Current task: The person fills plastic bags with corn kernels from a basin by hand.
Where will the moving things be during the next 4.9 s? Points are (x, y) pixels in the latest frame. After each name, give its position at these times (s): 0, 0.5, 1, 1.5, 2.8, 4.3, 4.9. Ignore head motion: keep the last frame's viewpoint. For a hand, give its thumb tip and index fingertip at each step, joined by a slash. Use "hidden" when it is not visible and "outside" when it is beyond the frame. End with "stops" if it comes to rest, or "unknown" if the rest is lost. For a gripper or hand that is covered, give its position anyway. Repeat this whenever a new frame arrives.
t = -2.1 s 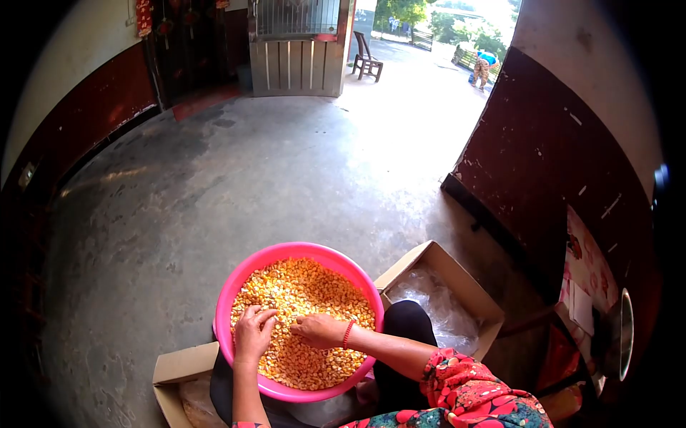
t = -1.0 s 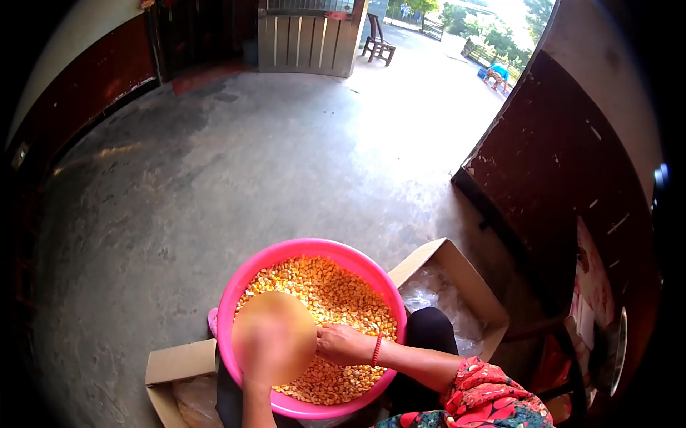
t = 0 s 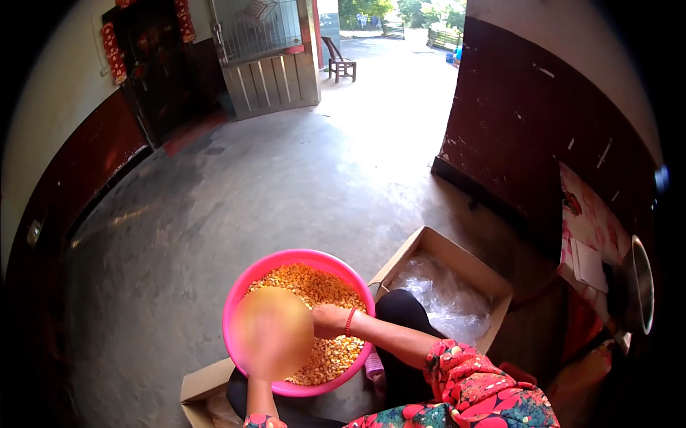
clear plastic bag: hidden hidden hidden (454, 321) (469, 300) (244, 256) (282, 288)
right hand: (314, 330)/(303, 326) (368, 305)/(360, 300) (444, 334)/(446, 337) (460, 316)/(458, 314) (493, 283)/(490, 279) (318, 276)/(292, 269) (340, 263)/(332, 259)

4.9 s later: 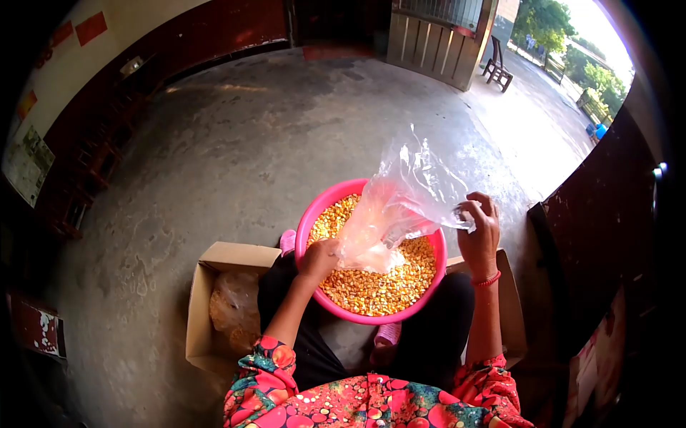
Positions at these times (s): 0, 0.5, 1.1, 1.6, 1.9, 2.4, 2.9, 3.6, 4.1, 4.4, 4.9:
clear plastic bag: (394, 209) (388, 250) (371, 259) (364, 262) (365, 262) (373, 268) (374, 259) (369, 250) (359, 261) (359, 263) (363, 270)
left hand: (333, 254)/(337, 239) (338, 258)/(301, 218) (333, 247)/(338, 241) (334, 244)/(346, 244) (330, 248)/(318, 230) (351, 248)/(347, 241) (355, 225)/(348, 220) (376, 263)/(381, 260) (342, 282)/(341, 279) (340, 282)/(348, 284) (370, 260)/(380, 251)
right hand: (464, 216)/(463, 208) (372, 275)/(371, 267) (393, 284)/(393, 278) (390, 253)/(381, 240) (399, 238)/(395, 233) (375, 265)/(370, 252) (369, 269)/(362, 257) (382, 254)/(385, 239) (374, 254)/(372, 252) (366, 261)/(360, 235) (369, 252)/(368, 235)

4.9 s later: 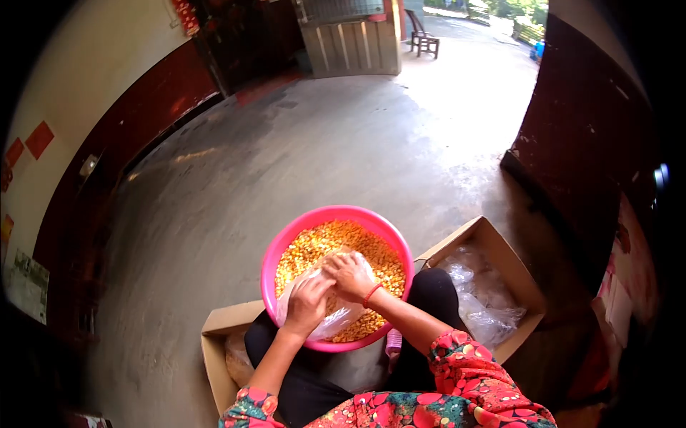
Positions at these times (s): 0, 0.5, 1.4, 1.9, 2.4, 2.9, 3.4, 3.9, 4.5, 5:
clear plastic bag: (327, 302) (329, 306) (334, 302) (339, 307) (337, 303) (343, 299) (339, 305) (341, 298) stops
left hand: (326, 293)/(332, 282) (324, 292)/(318, 268) (326, 281)/(318, 257) (331, 288)/(332, 277) (323, 277)/(326, 267) (330, 284)/(335, 276) (334, 284)/(337, 274) (325, 283)/(329, 272) (316, 278)/(314, 265) (313, 292)/(300, 268)
right hand: (332, 282)/(326, 266) (340, 278)/(334, 262) (338, 283)/(320, 257) (344, 275)/(345, 269) (344, 270)/(341, 267) (336, 256)/(324, 249) (326, 247)/(326, 243) (335, 229)/(334, 238) (320, 280)/(321, 286) (323, 286)/(326, 285)

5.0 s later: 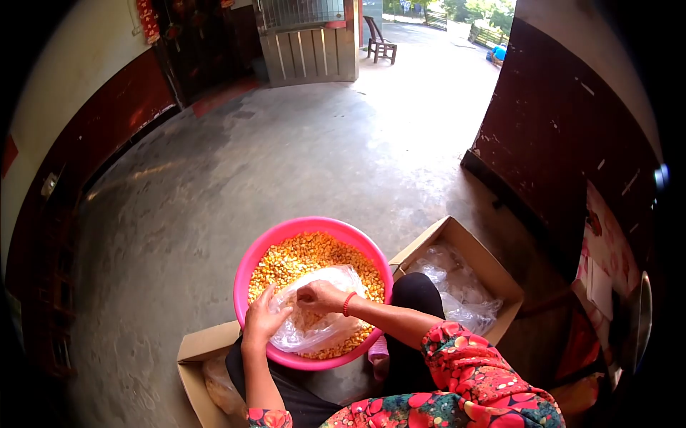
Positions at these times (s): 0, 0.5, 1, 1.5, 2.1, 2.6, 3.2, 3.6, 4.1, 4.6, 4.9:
left hand: (292, 310)/(274, 286) (287, 310)/(282, 282) (275, 307)/(281, 280) (294, 301)/(294, 294) (298, 306)/(302, 295) (300, 308)/(302, 299) (297, 302)/(301, 295) (295, 298)/(300, 290) (296, 298)/(298, 291) (300, 301)/(300, 297) (309, 308)/(309, 293)
right hand: (301, 303)/(303, 301) (301, 295)/(291, 288) (300, 290)/(302, 288) (307, 287)/(313, 287) (322, 249)/(321, 242) (310, 270)/(317, 266) (308, 252)/(309, 263) (294, 302)/(297, 310) (303, 322)/(301, 323) (296, 289)/(296, 292) (301, 277)/(300, 271)

